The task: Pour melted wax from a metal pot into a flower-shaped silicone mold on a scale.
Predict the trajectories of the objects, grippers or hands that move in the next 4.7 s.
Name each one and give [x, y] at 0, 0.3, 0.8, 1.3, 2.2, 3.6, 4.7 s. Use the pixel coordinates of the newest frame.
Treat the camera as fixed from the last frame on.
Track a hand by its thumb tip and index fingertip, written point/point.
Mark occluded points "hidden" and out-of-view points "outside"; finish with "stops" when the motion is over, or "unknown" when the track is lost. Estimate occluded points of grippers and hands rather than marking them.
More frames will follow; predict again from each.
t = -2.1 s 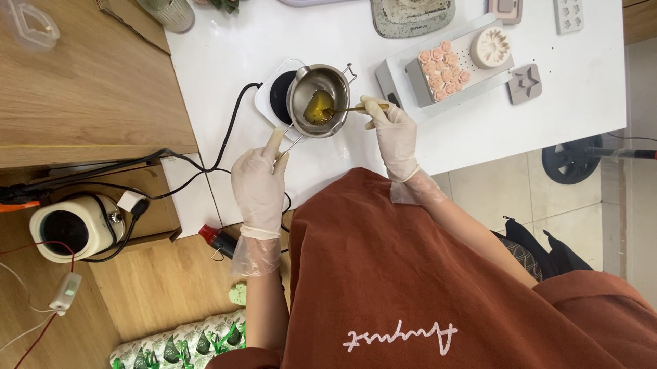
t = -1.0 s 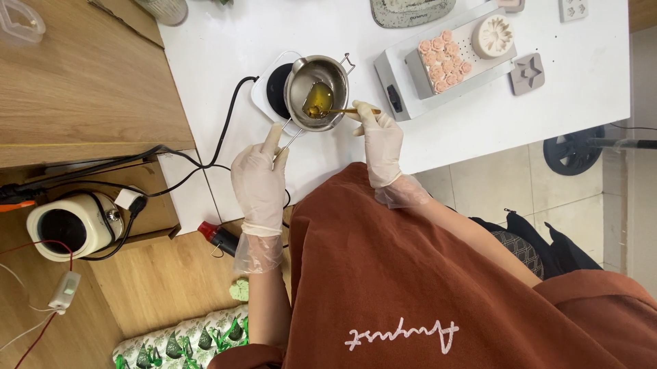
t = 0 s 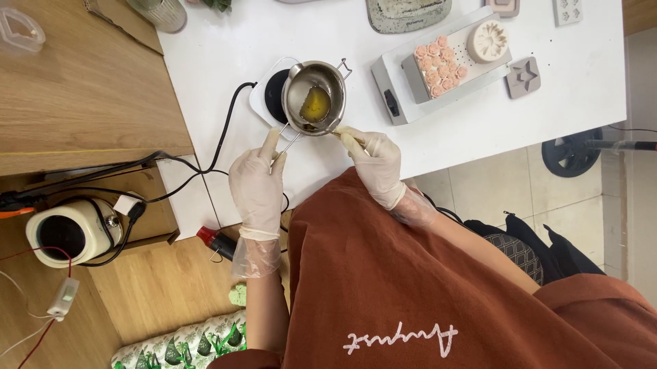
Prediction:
small gold spoon: [333, 132] [327, 141] [340, 124] [350, 113] [332, 131] [352, 110] [338, 134]
right hand: [341, 138]/[337, 126] [339, 150]/[334, 140] [355, 121]/[347, 118] [362, 109]/[356, 107] [341, 136]/[338, 132] [364, 102]/[358, 104] [344, 141]/[340, 133]

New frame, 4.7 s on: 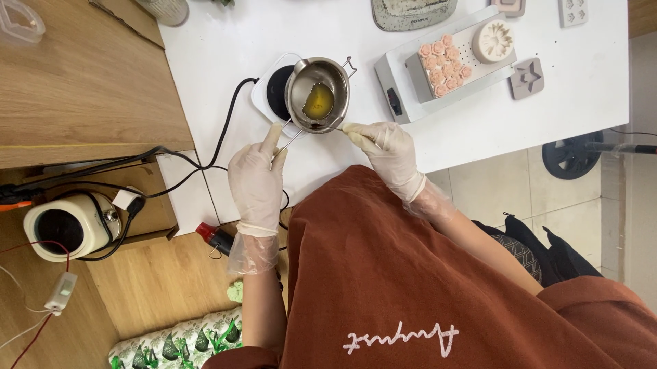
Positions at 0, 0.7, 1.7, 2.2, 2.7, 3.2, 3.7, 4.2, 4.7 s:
steel melting pot with wire handle: [317, 94] [317, 93] [313, 90] [313, 93] [315, 93] [324, 97] [325, 98] [338, 106] [331, 95]
small gold spoon: [341, 130] [354, 111] outside outside [353, 48] [361, 99] stops
left hand: [284, 152]/[280, 122] [285, 152]/[280, 123] [287, 147]/[277, 116] [286, 149]/[278, 121] [287, 153]/[279, 122] [292, 156]/[286, 126] [293, 158]/[288, 128] [302, 158]/[298, 130] [301, 151]/[291, 124]
right hand: [347, 138]/[343, 129] [372, 103]/[364, 106] outside outside [374, 40]/[366, 44] [371, 94]/[365, 93] [372, 97]/[365, 97] [372, 95]/[365, 97] [375, 91]/[369, 95]

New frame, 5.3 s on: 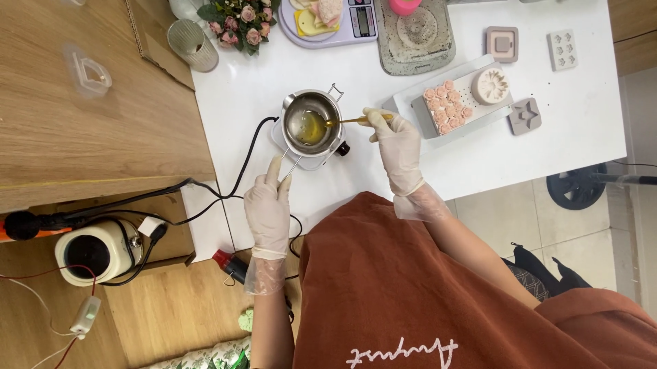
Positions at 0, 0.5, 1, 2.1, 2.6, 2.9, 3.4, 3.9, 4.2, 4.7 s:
small gold spoon: [357, 120] [334, 120] [339, 123] [335, 128] [329, 132] [322, 134] [323, 130] [338, 129] [329, 133] [331, 131]
right hand: [370, 113]/[365, 113] [337, 119]/[335, 110] [347, 118]/[345, 113] [340, 121]/[339, 119] [335, 124]/[334, 122] [330, 127]/[330, 124] [328, 129]/[326, 122] [342, 124]/[342, 121] [335, 126]/[336, 123] [342, 117]/[341, 119]

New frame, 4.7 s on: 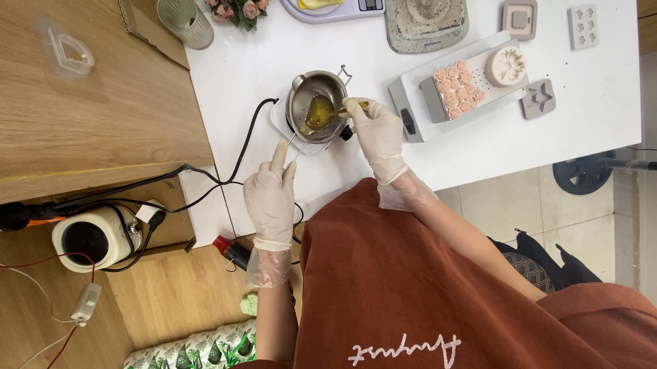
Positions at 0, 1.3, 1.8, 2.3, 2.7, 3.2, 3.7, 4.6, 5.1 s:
small gold spoon: [336, 116] [341, 101] [332, 109] [329, 124] [330, 124] [341, 118] [350, 106] [336, 85] [327, 94]
right hand: [348, 101]/[346, 103] [357, 93]/[351, 96] [342, 100]/[338, 103] [330, 132]/[326, 121] [335, 131]/[332, 123] [356, 113]/[346, 112] [372, 99]/[361, 101] [357, 70]/[349, 79] [337, 84]/[335, 87]

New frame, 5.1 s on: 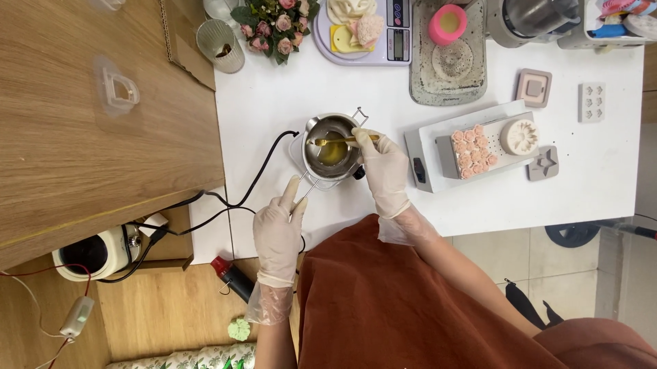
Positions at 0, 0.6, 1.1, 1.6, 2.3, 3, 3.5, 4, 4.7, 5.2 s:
steel melting pot with wire handle: [333, 147] [332, 145] [328, 144] [325, 143] [330, 147] [331, 147] [332, 146] [343, 135] stops
small gold spoon: [346, 139] [339, 141] [342, 144] [347, 143] [227, 17] [231, 37] [218, 26] [358, 119] [393, 139] [391, 128]
left hand: [303, 203]/[297, 175] [305, 203]/[297, 176] [304, 202]/[295, 176] [301, 202]/[291, 175] [309, 201]/[295, 176] [309, 204]/[297, 178] [310, 201]/[299, 176] [306, 207]/[269, 173] outside outside
right hand: [358, 133]/[355, 134] [352, 135]/[347, 134] [362, 137]/[349, 138] [374, 137]/[359, 139] [231, 11]/[225, 5] [224, 47]/[227, 47] [216, 23]/[215, 21] [387, 108]/[373, 108] [415, 120]/[405, 116] [410, 121]/[399, 118]

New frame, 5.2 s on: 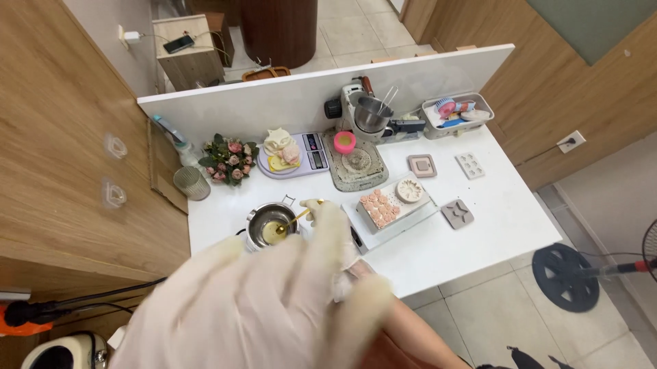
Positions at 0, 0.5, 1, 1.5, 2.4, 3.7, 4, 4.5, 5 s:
steel melting pot with wire handle: [272, 225] [272, 225] [284, 227] stops
small gold spoon: [301, 215] [311, 220] [311, 216] [308, 216] [308, 217] [302, 218] [301, 220] [292, 223] [289, 225]
left hand: [369, 297]/[324, 209] [250, 262]/[239, 259] [272, 260]/[285, 272] [289, 274]/[297, 280] [292, 269]/[302, 274] stops
right hand: [310, 207]/[306, 207] [325, 211]/[316, 214] [322, 210]/[314, 212] [319, 208]/[313, 211] [321, 207]/[315, 211] [320, 209]/[312, 212] [316, 208]/[308, 212] [302, 212]/[295, 218] [295, 221]/[291, 221]

